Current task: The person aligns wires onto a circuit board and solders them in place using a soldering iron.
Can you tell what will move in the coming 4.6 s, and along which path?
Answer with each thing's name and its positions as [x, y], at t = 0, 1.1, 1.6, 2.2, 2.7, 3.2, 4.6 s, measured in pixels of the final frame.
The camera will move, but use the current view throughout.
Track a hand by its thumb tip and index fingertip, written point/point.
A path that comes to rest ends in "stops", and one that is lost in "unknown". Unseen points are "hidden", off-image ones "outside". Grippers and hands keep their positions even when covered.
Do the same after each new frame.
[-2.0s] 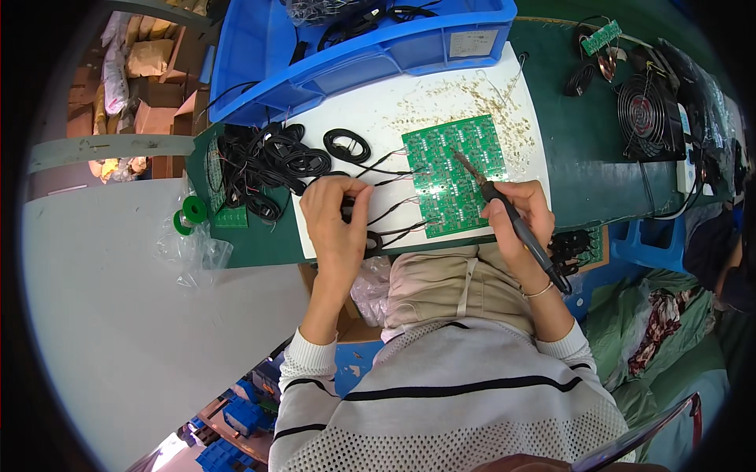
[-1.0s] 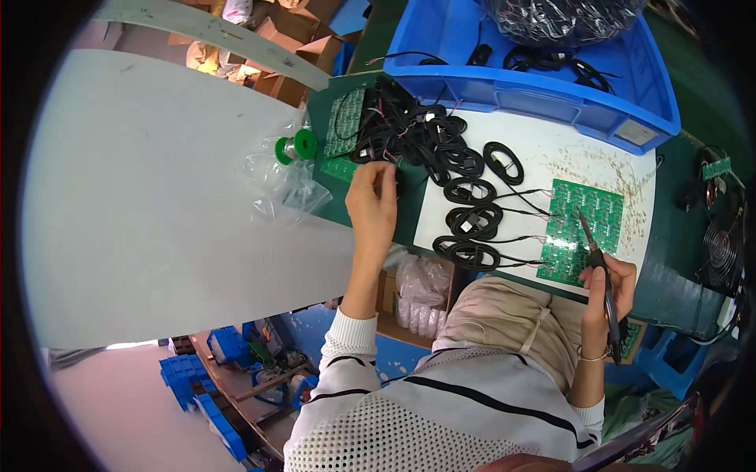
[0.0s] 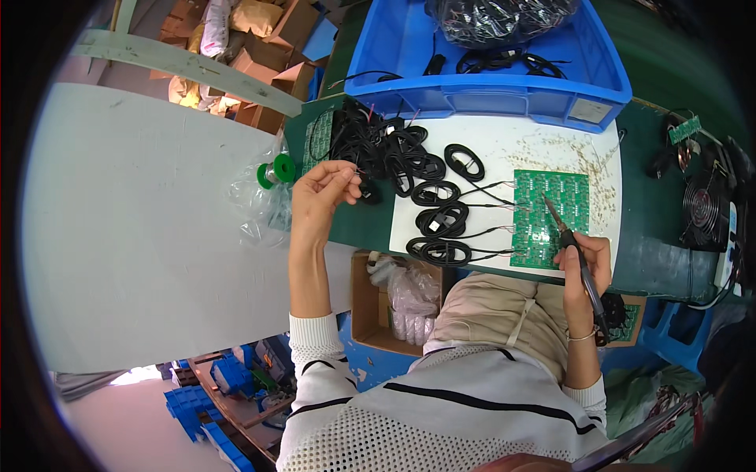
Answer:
soldering iron: [576, 257] [578, 263] [571, 253] [552, 235] [552, 236] [552, 235] [551, 229]
left hand: [352, 173]/[353, 167] [490, 174]/[500, 167] [513, 202]/[524, 206] [522, 222]/[522, 230] [521, 219]/[525, 223] [521, 221]/[524, 220] [522, 214]/[525, 208]
right hand: [569, 247]/[575, 237] [569, 251]/[576, 240] [562, 241]/[569, 232] [527, 230]/[537, 216] [527, 228]/[538, 223] [530, 226]/[542, 221] [530, 219]/[538, 214]

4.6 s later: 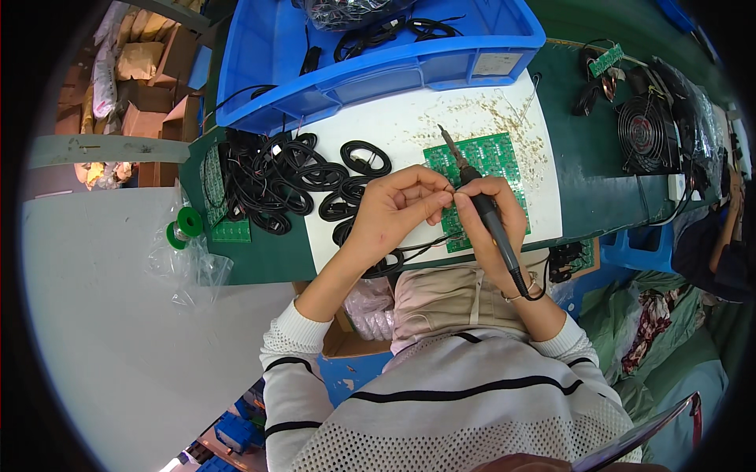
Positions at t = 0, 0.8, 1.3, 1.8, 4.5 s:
soldering iron: [483, 203] [543, 201] [571, 183] [569, 181] [512, 215]
left hand: [446, 197]/[447, 189] [433, 172]/[428, 167] [424, 173]/[420, 171] unknown
right hand: [456, 198]/[464, 191] [528, 188]/[536, 173] [560, 166]/[564, 164] [557, 164]/[559, 160] [494, 202]/[498, 195]

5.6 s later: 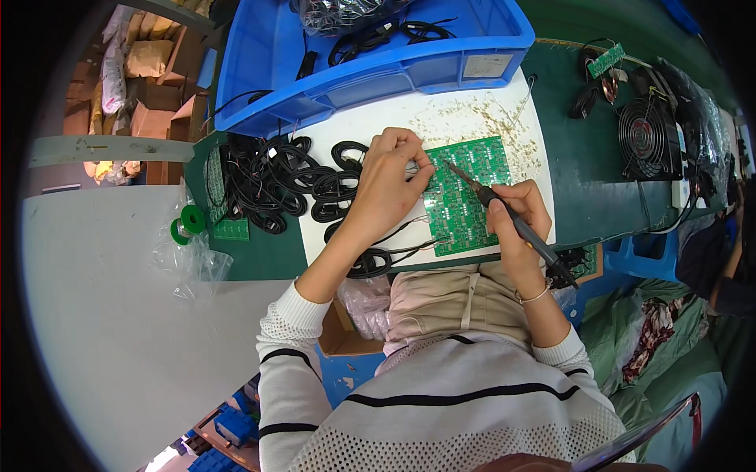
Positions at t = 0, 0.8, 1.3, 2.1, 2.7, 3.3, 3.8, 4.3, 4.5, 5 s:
right hand: [492, 201]/[495, 195] [486, 205]/[490, 199] [486, 204]/[489, 198] [479, 216]/[483, 204] [489, 205]/[493, 198] [490, 204]/[493, 197] [482, 205]/[487, 196] stops

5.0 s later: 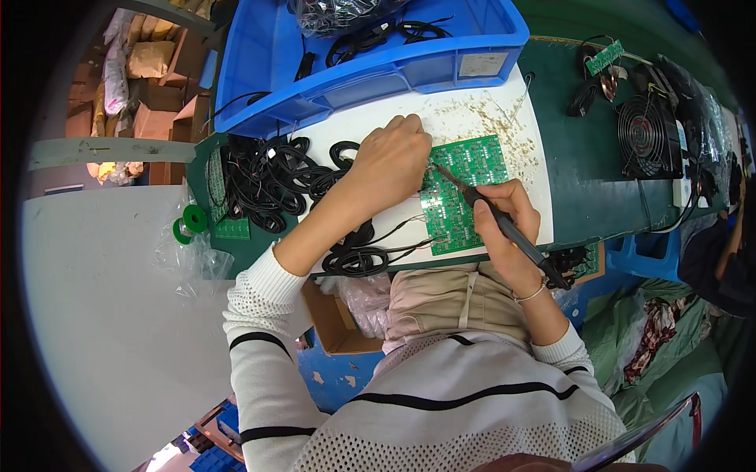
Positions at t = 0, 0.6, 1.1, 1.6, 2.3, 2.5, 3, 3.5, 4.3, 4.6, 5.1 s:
left hand: [419, 158]/[413, 153] [420, 168]/[419, 163] [421, 170]/[420, 169] [419, 173]/[415, 175] [420, 162]/[414, 160] [419, 164]/[414, 162] [422, 161]/[412, 161] [422, 160]/[413, 160] [422, 160]/[413, 160] [422, 159]/[413, 160] [410, 167]/[405, 164]

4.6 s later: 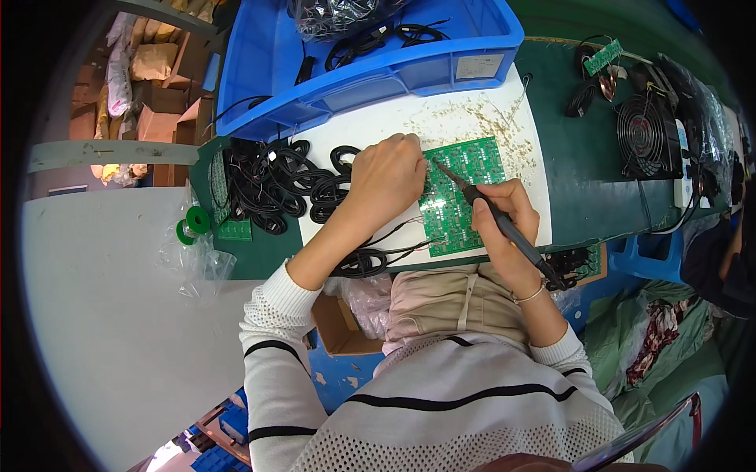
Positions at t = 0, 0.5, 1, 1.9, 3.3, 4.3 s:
soldering iron: [495, 214] [495, 206] [505, 206] [520, 226] [474, 232] [530, 239]
coiled black cable: hidden hidden [271, 210] [267, 197] [348, 222] [343, 210]
left hand: [420, 161]/[411, 162] [407, 169]/[402, 165] [265, 200]/[267, 200] [251, 164]/[262, 155] [430, 222]/[432, 221] [422, 209]/[419, 204]
right hand: [476, 203]/[480, 194] [482, 198]/[486, 187] [494, 195]/[496, 185] [503, 212]/[510, 199] [444, 227]/[451, 223] [515, 223]/[520, 214]

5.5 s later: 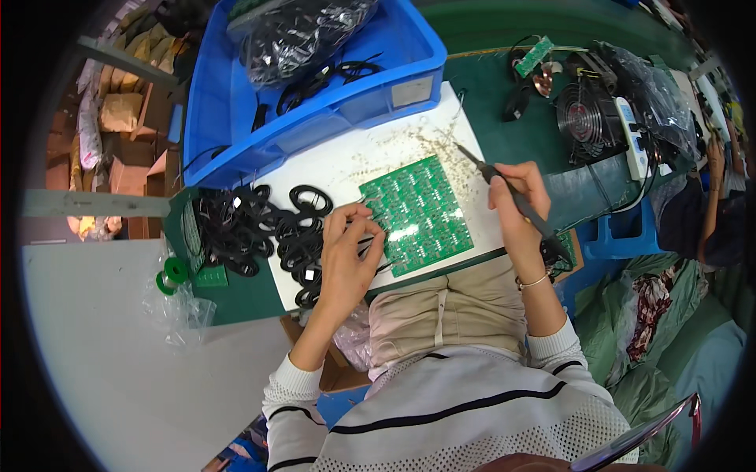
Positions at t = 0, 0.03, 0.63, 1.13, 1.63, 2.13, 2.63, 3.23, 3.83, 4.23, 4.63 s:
soldering iron: [513, 194] [513, 195] [476, 265] [473, 266] [469, 265] [465, 268] [476, 263] [467, 255] [480, 267] [474, 270] [472, 271]
right hand: [492, 180]/[495, 173] [495, 183]/[499, 176] [458, 257]/[463, 248] [455, 258]/[459, 250] [454, 258]/[457, 251] [452, 266]/[453, 254] [460, 258]/[464, 245] [450, 249]/[456, 237] [463, 261]/[466, 249] [457, 266]/[459, 255] [455, 268]/[457, 257]

